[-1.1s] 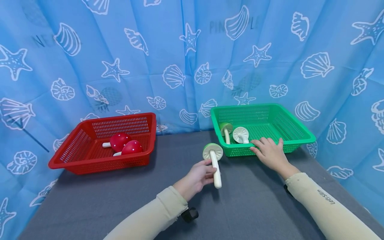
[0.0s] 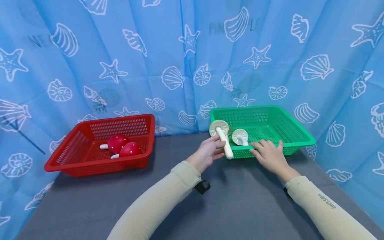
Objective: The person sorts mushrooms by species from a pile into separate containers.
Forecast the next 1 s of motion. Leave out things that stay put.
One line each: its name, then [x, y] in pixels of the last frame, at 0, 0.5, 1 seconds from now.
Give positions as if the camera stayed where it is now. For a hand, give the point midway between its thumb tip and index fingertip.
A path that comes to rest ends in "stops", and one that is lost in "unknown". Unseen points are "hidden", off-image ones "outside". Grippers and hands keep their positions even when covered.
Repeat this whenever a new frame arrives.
green-capped toy mushroom with white stem: [222, 136] [229, 125] [232, 130]
left hand: [227, 138] [232, 128] [231, 127]

